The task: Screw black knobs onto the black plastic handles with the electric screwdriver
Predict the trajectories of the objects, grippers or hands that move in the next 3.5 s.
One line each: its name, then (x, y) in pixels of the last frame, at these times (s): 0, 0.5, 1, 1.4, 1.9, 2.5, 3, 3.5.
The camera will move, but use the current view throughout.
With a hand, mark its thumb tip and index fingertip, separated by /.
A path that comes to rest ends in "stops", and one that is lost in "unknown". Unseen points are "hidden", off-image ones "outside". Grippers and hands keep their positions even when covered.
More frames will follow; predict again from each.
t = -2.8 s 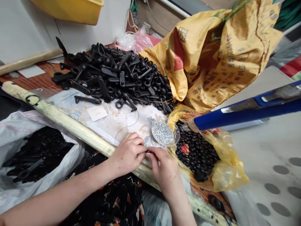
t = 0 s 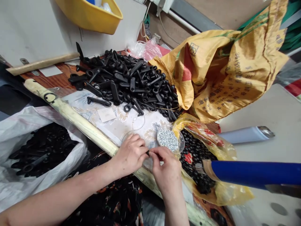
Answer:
blue electric screwdriver: (254, 174) (254, 174) (232, 169) (218, 166) (213, 161) (216, 159) (214, 164) (212, 164)

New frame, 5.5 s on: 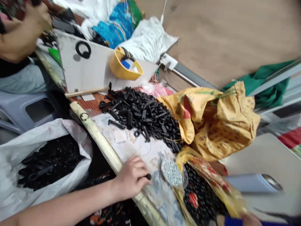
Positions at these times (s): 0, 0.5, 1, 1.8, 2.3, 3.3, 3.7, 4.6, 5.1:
black plastic handle: (145, 134) (145, 135) (145, 169) (153, 182) (156, 182) (154, 181) stops
small black knob: hidden hidden hidden (204, 216) (157, 183) (155, 182) (156, 183) (154, 180) (154, 180)
left hand: (150, 177)/(146, 179) (66, 149)/(57, 159) (114, 167)/(124, 166) (153, 181)/(155, 183) (154, 180)/(153, 187) (152, 180)/(154, 185) (157, 188)/(160, 181) (153, 180)/(151, 183) (153, 180)/(150, 183)

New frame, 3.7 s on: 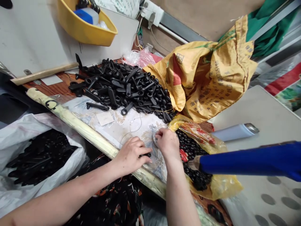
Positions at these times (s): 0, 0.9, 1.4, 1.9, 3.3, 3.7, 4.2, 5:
blue electric screwdriver: (252, 161) (252, 161) (252, 161) (244, 157) (215, 154) (213, 153) (210, 153) (211, 159)
left hand: (150, 159)/(152, 153) (146, 153)/(144, 156) (146, 153)/(143, 157) (147, 155)/(144, 157) (149, 156)/(144, 157) (149, 156)/(144, 157) (151, 156)/(153, 155) (152, 157)/(151, 156)
right hand: (158, 135)/(156, 136) (150, 153)/(149, 154) (150, 153)/(149, 157) (235, 149)/(239, 148) (216, 159)/(187, 144) (203, 157)/(183, 142) (205, 154)/(183, 142) (216, 162)/(188, 144)

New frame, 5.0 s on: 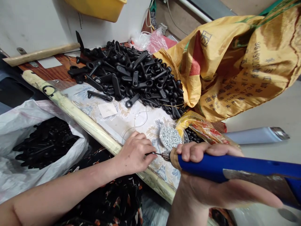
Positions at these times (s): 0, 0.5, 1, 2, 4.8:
blue electric screwdriver: (238, 173) (237, 170) (236, 164) (235, 160) (246, 140)
black plastic handle: (100, 96) (100, 96) (100, 96) (100, 96) (89, 94)
left hand: (157, 156)/(156, 155) (158, 157)/(154, 154) (154, 156)/(153, 154) (153, 155)/(150, 153) (90, 99)/(93, 99)
right hand: (283, 200)/(213, 153) (271, 195)/(209, 150) (277, 196)/(207, 147) (218, 162)/(201, 145) (190, 127)/(192, 121)

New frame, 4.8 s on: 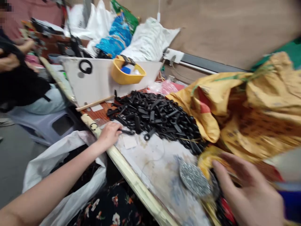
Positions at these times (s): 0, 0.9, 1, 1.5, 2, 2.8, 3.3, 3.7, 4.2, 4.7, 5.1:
black plastic handle: (125, 131) (201, 195) (195, 192) (183, 193) (178, 194) (174, 193) stops
small black knob: hidden hidden hidden hidden outside (175, 194) (173, 192) (177, 192) stops
left hand: (120, 132)/(122, 132) (185, 189)/(183, 183) (177, 186)/(180, 179) (169, 185)/(174, 189) (170, 190)/(175, 193) (170, 189)/(172, 194) (169, 188)/(170, 196) (172, 195)/(177, 186) (176, 194)/(177, 194) (175, 192)/(174, 197) (173, 190)/(174, 198)
right hand: (212, 168)/(215, 161) outside/(190, 213) outside/(202, 225) outside/(228, 222) outside (180, 196)/(177, 190) (180, 195)/(173, 195) (196, 180)/(194, 177) (192, 171)/(189, 173) (186, 192)/(184, 192) (181, 193)/(178, 194)

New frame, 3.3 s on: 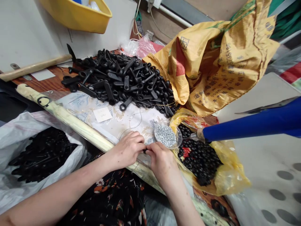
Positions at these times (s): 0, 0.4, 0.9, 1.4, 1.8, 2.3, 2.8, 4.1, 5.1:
blue electric screwdriver: (254, 125) (254, 125) (254, 125) (254, 125) (254, 125) (254, 125) (236, 155) (223, 151) (220, 150)
left hand: (142, 148)/(143, 153) (145, 152)/(149, 145) (148, 150)/(149, 150) (147, 149)/(146, 153) (146, 149)/(146, 154) (147, 150)/(147, 153) (147, 151)/(146, 154) (148, 152)/(144, 156) (146, 151)/(143, 156)
right hand: (151, 150)/(146, 152) (164, 136)/(163, 134) (162, 130)/(159, 132) (155, 148)/(154, 148) (151, 149)/(149, 151) (234, 136)/(264, 137) (231, 142)/(220, 144) (222, 152)/(200, 141) (201, 147)/(191, 137)

